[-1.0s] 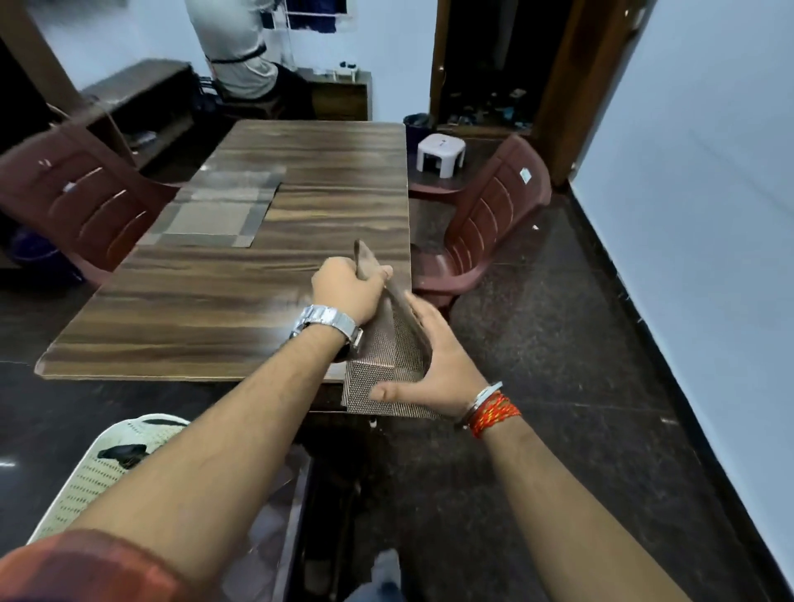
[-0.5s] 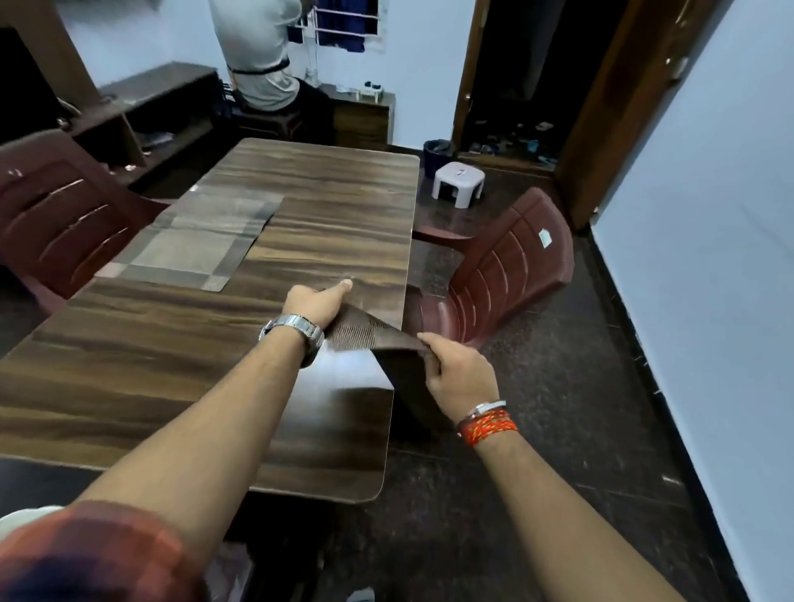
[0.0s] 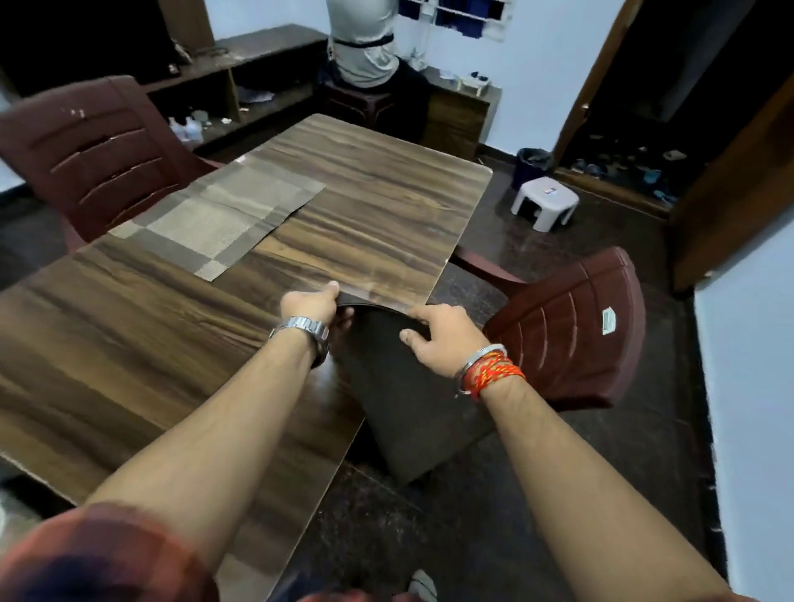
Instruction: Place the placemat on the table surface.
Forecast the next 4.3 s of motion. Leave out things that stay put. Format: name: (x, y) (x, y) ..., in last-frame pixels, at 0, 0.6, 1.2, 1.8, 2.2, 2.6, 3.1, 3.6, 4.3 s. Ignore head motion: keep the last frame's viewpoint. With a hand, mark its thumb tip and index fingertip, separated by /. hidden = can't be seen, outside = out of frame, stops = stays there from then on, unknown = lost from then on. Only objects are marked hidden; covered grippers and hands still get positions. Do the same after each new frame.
grey-brown woven placemat: (399, 382) (403, 284) (393, 265) (386, 278) (388, 265) (389, 261) (387, 261) (381, 262) (379, 260)
left hand: (337, 286)/(336, 298) (400, 220)/(376, 263) (324, 253)/(293, 250) (412, 307)/(390, 280) (427, 291)/(385, 270) (431, 291)/(385, 267) (436, 297)/(382, 270) (434, 295)/(378, 269) (430, 295)/(375, 268)
right hand: (405, 329)/(405, 320) (394, 253)/(417, 242) (414, 204)/(427, 189) (395, 295)/(390, 268) (395, 275)/(387, 253) (394, 270)/(385, 250) (393, 271)/(384, 250) (389, 270)/(379, 248) (387, 268)/(377, 248)

